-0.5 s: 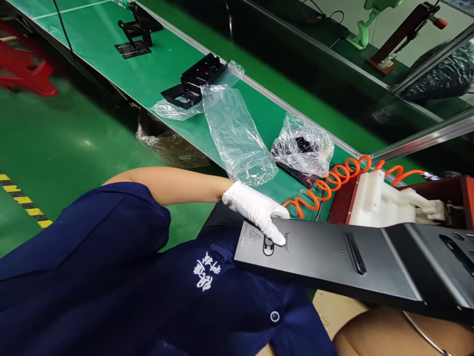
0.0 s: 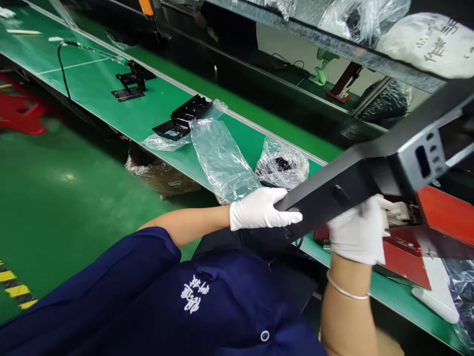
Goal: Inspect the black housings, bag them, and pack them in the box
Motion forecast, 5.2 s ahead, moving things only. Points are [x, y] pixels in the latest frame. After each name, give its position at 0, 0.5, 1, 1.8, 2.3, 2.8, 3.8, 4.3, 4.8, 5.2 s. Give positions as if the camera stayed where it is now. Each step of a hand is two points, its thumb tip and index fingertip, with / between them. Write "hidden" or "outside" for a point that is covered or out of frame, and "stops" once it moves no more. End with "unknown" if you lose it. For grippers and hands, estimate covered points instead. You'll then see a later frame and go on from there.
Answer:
long black plastic housing: [367, 178] [328, 120] [324, 116] [383, 117] [328, 151] [267, 111] [319, 217] [309, 234] [302, 245] [298, 244]
left hand: [302, 217]/[280, 211] [291, 186]/[282, 188] [296, 186]/[288, 188] [313, 208]/[297, 178] [309, 186]/[305, 175] [287, 162]/[267, 145] [283, 192]/[292, 194] [248, 198]/[243, 186] [241, 193]/[235, 197] [257, 189]/[251, 194]
right hand: [371, 188]/[336, 176] [302, 201]/[312, 182] [301, 198]/[303, 181] [323, 198]/[323, 196] [318, 195]/[305, 193] [276, 202]/[295, 195] unknown

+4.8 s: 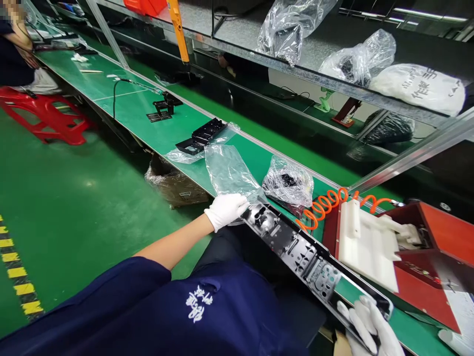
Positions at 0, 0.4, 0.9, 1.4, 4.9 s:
long black plastic housing: [307, 262] [302, 260] [297, 260] [302, 237] hidden
clear plastic bag: [231, 174] [230, 176] [231, 189] [276, 183] hidden
left hand: [248, 204]/[242, 208] [263, 202]/[257, 206] [273, 219]/[266, 224] [282, 223]/[271, 230] [197, 140]/[193, 142]
right hand: [347, 310]/[354, 300] [335, 309]/[341, 304] [335, 314]/[330, 309] [330, 293]/[328, 298] unknown

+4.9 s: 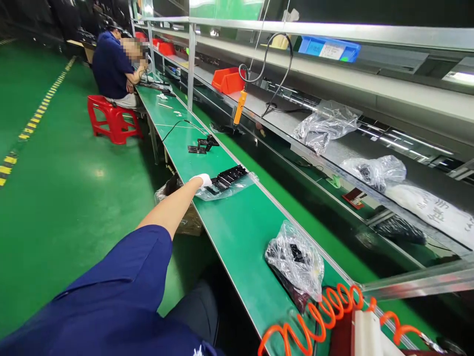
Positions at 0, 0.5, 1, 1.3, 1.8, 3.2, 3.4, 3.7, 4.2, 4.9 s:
long black plastic housing: [226, 180] [250, 197] [296, 272] [325, 326] outside outside outside outside outside outside
clear plastic bag: [228, 189] [228, 189] [228, 189] [241, 213] [266, 232] stops
left hand: [219, 182]/[215, 182] [241, 231]/[243, 224] [246, 234]/[245, 224] [243, 241]/[240, 245] [288, 282]/[287, 248] [283, 287]/[284, 266] [277, 280]/[279, 262] [272, 267]/[275, 256] [271, 265]/[275, 255] [258, 238]/[265, 237]

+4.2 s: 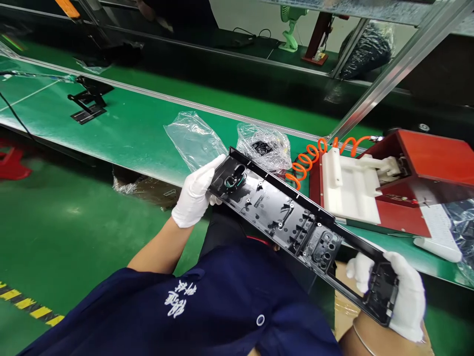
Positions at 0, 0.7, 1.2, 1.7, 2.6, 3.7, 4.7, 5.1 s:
long black plastic housing: [300, 229] [281, 214] [257, 191] [206, 186] [225, 189] [238, 198] [254, 205] [255, 204]
small black plastic insert: hidden hidden hidden hidden hidden [265, 146] [230, 146] [234, 147]
left hand: [214, 168]/[226, 158] [200, 155]/[208, 149] [181, 144]/[219, 145] [157, 149]/[190, 144] [183, 153]/[212, 147] [204, 158]/[229, 152] [228, 168]/[255, 165] [228, 170]/[255, 168]
right hand: [381, 248]/[367, 281] [374, 234]/[341, 245] [309, 249]/[296, 229] [266, 148]/[268, 156] [266, 148]/[274, 152] [266, 139]/[268, 143] [227, 142]/[241, 148] [227, 137]/[235, 124]

